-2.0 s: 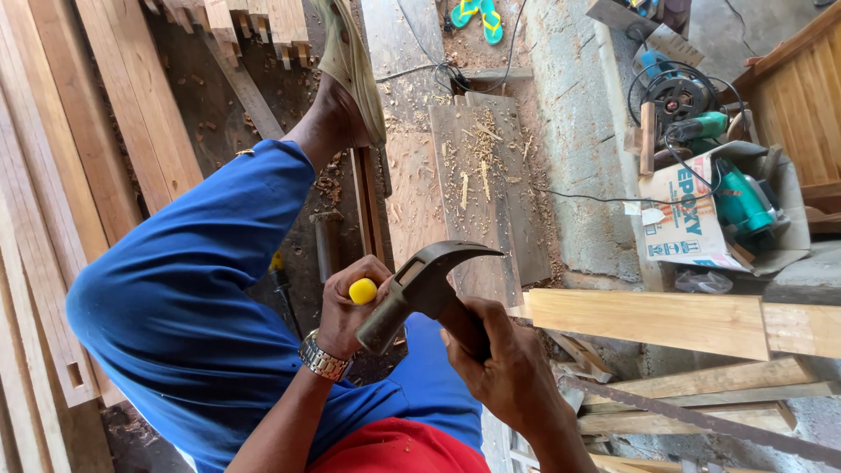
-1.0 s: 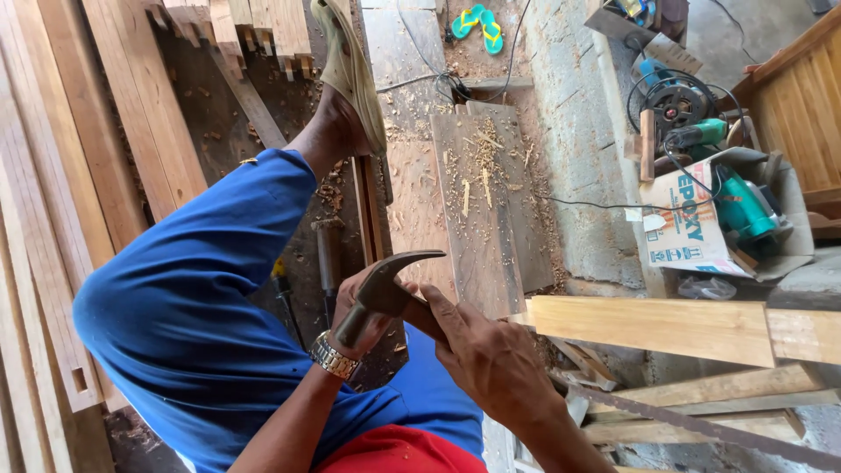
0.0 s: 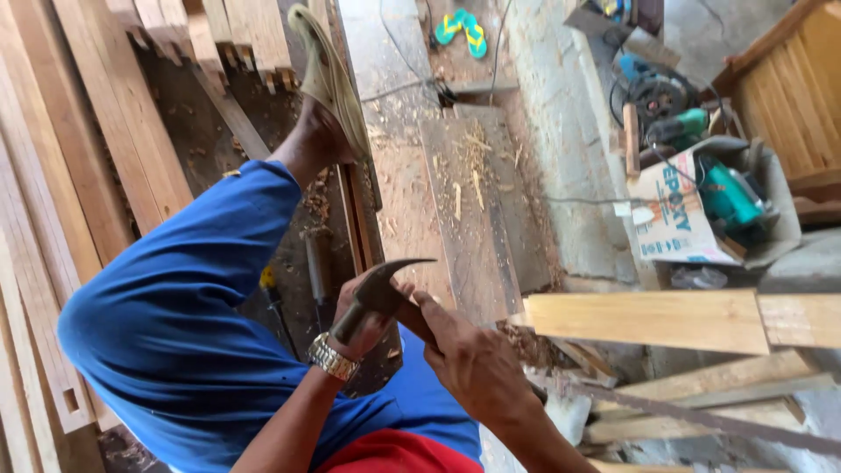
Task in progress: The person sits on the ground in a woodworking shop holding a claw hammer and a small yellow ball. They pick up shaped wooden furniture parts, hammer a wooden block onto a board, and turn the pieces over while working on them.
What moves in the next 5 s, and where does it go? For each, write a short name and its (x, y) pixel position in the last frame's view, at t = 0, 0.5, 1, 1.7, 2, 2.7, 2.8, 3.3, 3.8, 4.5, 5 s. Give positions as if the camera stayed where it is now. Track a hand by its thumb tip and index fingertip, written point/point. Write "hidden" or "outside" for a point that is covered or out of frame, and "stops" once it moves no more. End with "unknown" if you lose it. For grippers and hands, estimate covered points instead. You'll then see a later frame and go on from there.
claw hammer: (397, 305) (401, 306) (415, 306) (394, 302) (396, 302) (422, 306) (422, 302) (391, 297) (400, 302) (425, 300) (419, 296)
yellow-handled chisel: hidden (335, 268) (359, 295) hidden hidden (349, 298) (354, 295) hidden hidden (368, 290) (368, 287)
left hand: (409, 288)/(401, 280) (378, 267)/(374, 278) (394, 298)/(383, 294) (400, 299)/(397, 286) (409, 293)/(401, 280) (386, 288)/(378, 298) (386, 287)/(379, 296) (396, 303)/(390, 285) (400, 306)/(395, 289) (407, 304)/(395, 301) (401, 294)/(389, 292)
right hand: (426, 347)/(423, 288) (426, 348)/(426, 295) (437, 348)/(441, 294) (427, 347)/(423, 287) (429, 342)/(425, 289) (444, 346)/(446, 296) (444, 344)/(446, 294) (426, 342)/(420, 288) (430, 341)/(423, 288) (450, 341)/(449, 287) (442, 338)/(442, 283)

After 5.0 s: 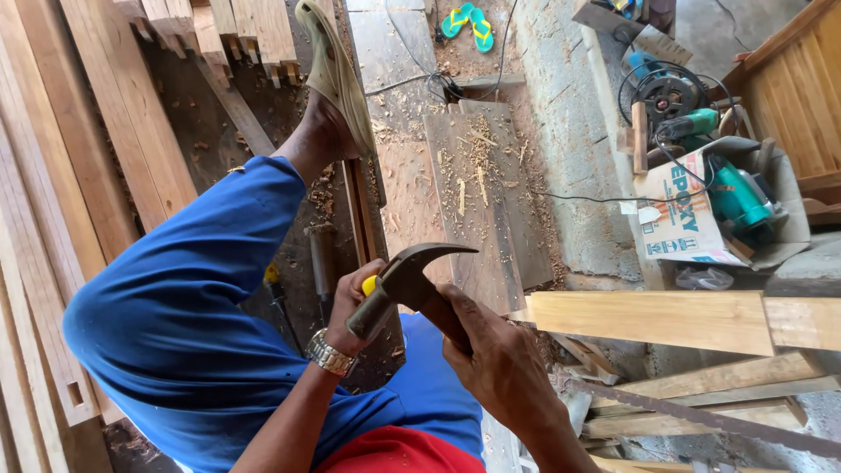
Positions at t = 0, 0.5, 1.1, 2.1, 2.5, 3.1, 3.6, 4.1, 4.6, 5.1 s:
claw hammer: (423, 296) (410, 310) (448, 309) (448, 334) (416, 305) (457, 298) (477, 307) (501, 318) (476, 307) (476, 293)
yellow-handled chisel: (371, 285) (369, 280) (366, 273) (378, 305) (377, 265) (376, 214) (361, 193) (365, 219) (373, 246) (366, 193)
left hand: (404, 292)/(392, 290) (417, 292)/(409, 292) (401, 280)/(395, 274) (406, 314)/(394, 299) (413, 292)/(407, 279) (406, 220)/(395, 234) (384, 186)/(375, 202) (385, 209)/(377, 209) (408, 240)/(392, 253) (392, 194)/(381, 209)
right hand: (445, 339)/(446, 283) (435, 349)/(436, 289) (460, 347)/(471, 298) (452, 361)/(465, 311) (433, 348)/(444, 293) (461, 336)/(477, 289) (476, 345)/(496, 302) (490, 351)/(514, 313) (471, 346)/(493, 301) (468, 330)/(491, 287)

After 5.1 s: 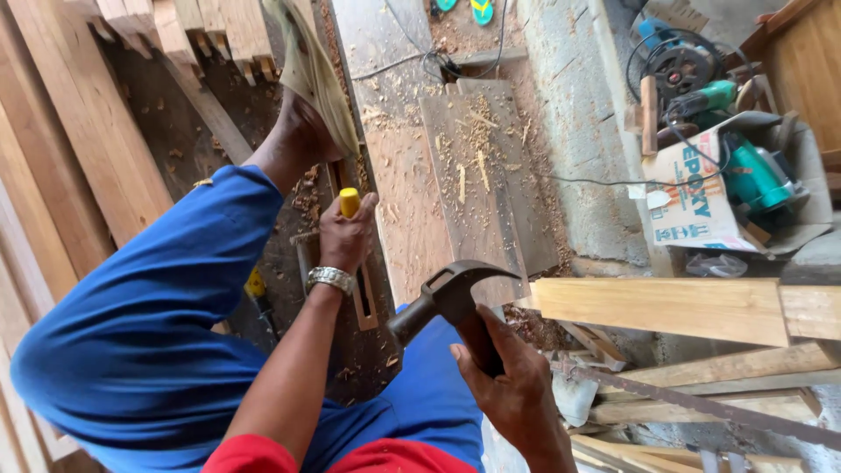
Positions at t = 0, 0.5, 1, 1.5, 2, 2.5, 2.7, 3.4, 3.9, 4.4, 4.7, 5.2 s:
claw hammer: (464, 315) (491, 309) (446, 309) (417, 282) (458, 246) (440, 246) (435, 241) (378, 204) (418, 197) (427, 198) (382, 223) (387, 194)
yellow-handled chisel: (350, 202) (326, 219) (346, 260) (353, 218) (326, 203) (343, 238) (357, 248) (350, 218) (333, 224) (356, 230) stops
left hand: (376, 202)/(366, 219) (361, 210)/(353, 221) (380, 249)/(368, 265) (377, 211)/(368, 223) (359, 193)/(354, 210) (375, 226)/(366, 244) (386, 239)/(373, 243) (375, 212)/(371, 216) (366, 210)/(358, 226) (386, 226)/(374, 234) (379, 222)/(370, 221) (381, 218)/(371, 222)
right hand: (456, 355)/(480, 309) (474, 351)/(505, 305) (443, 359)/(467, 302) (423, 340)/(440, 276) (460, 302)/(480, 241) (452, 308)/(464, 245) (446, 299)/(459, 237) (420, 234)/(402, 206) (430, 243)/(431, 181) (432, 251)/(446, 184) (420, 248)/(403, 209) (422, 221)/(403, 179)

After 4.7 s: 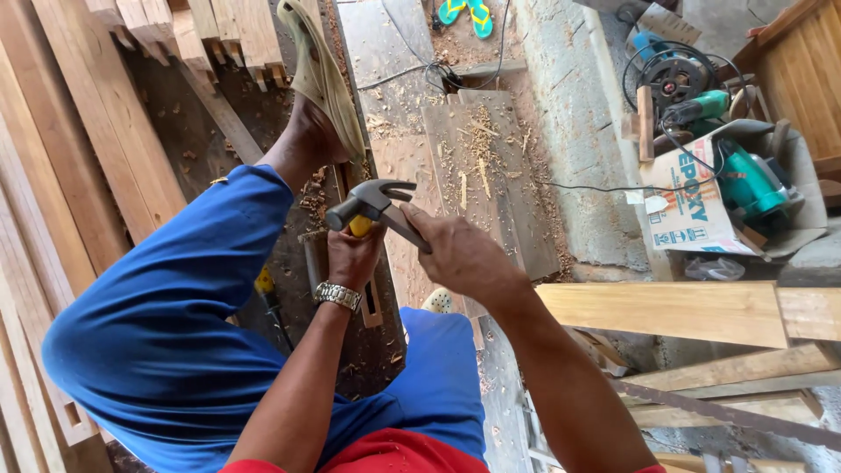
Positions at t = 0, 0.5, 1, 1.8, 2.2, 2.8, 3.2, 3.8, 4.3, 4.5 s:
claw hammer: (389, 217) (393, 189) (392, 217) (462, 305) (404, 337) (460, 327) (481, 355) (460, 444) (428, 432) (462, 456)
yellow-handled chisel: (360, 226) (359, 220) (362, 226) (367, 304) (375, 337) (388, 393) (383, 378) (392, 401) stops
left hand: (385, 218)/(376, 218) (387, 214)/(377, 219) (387, 219)/(381, 225) (399, 295)/(386, 301) (407, 310)/(400, 304) (417, 380)/(401, 379) (392, 396)/(405, 356) (407, 397)/(412, 389) stops
right hand: (425, 241)/(409, 203) (428, 215)/(409, 175) (429, 242)/(413, 202) (449, 334)/(482, 312) (431, 366)/(444, 346) (459, 359)/(475, 346) (470, 378)/(494, 365) (450, 437)/(464, 433) (433, 432)/(448, 428) (439, 425)/(458, 430)

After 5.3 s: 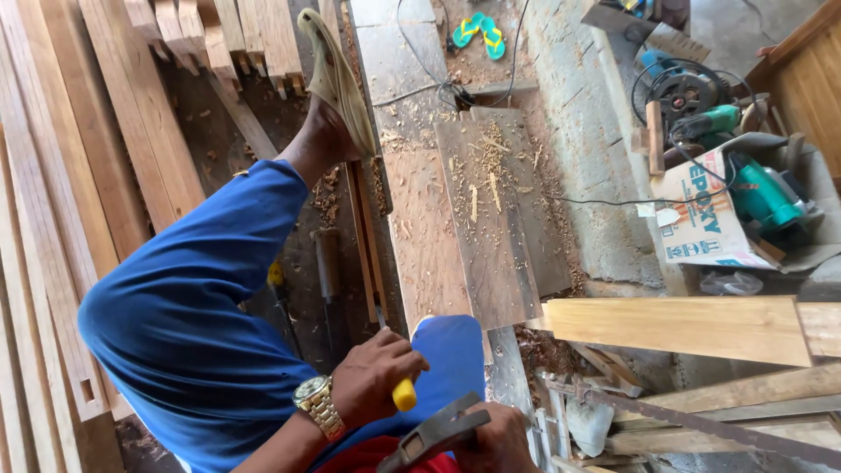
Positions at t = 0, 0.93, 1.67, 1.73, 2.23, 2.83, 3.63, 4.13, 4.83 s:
claw hammer: (449, 434) (432, 429) (483, 355) (490, 352) (484, 350) (414, 315) (445, 310) (477, 320) (497, 318)
yellow-handled chisel: (398, 376) (400, 381) (367, 280) (367, 278) (377, 288) (388, 307) (402, 333) (375, 236) (368, 199)
left hand: (409, 383)/(418, 367) (407, 384)/(418, 371) (408, 280)/(391, 288) (407, 277)/(390, 286) (412, 285)/(392, 296) (417, 297)/(410, 293) (427, 328)/(409, 329) (403, 232)/(393, 250) (393, 188)/(384, 205)
right hand: (445, 427)/(463, 432) (442, 418)/(457, 421) (462, 396)/(485, 380) (467, 394)/(489, 374) (461, 388)/(488, 378) (434, 358)/(448, 343) (440, 355)/(460, 342) (458, 349)/(476, 340) (470, 349)/(485, 349)

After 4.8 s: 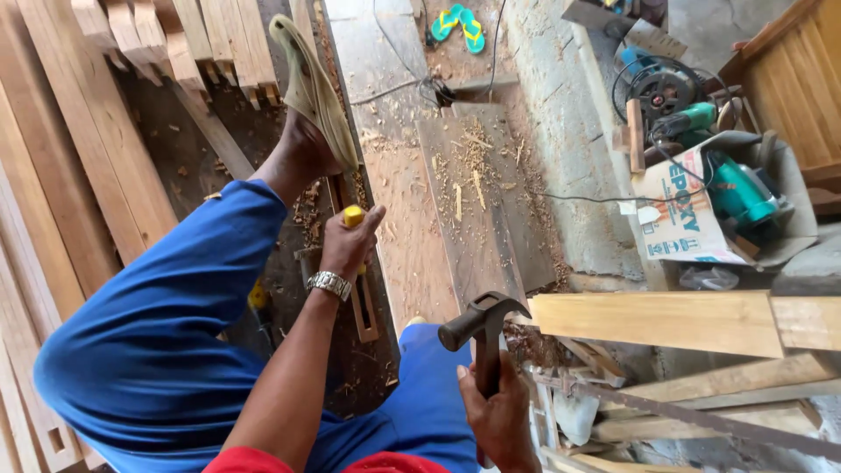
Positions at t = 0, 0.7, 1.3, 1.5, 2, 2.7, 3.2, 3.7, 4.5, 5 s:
claw hammer: (489, 339) (497, 353) (493, 349) (496, 355) (498, 358) (493, 368) (464, 347) (413, 335) (408, 345) (450, 339)
yellow-handled chisel: (352, 218) (344, 270) (349, 221) (342, 226) (336, 266) (393, 300) (398, 310) (384, 305) (360, 296) (387, 314)
left hand: (378, 206)/(369, 224) (378, 260)/(364, 265) (371, 215)/(368, 230) (357, 206)/(358, 226) (371, 259)/(356, 265) (431, 310)/(404, 312) (429, 315)/(402, 318) (409, 330)/(408, 320) (402, 318)/(391, 311) (414, 320)/(394, 319)
right hand: (463, 372)/(478, 371) (468, 382)/(482, 375) (466, 379)/(482, 371) (471, 379)/(488, 372) (469, 386)/(486, 378) (466, 396)/(484, 386) (452, 376)/(471, 363) (437, 380)/(452, 357) (433, 381)/(442, 357) (453, 380)/(469, 358)

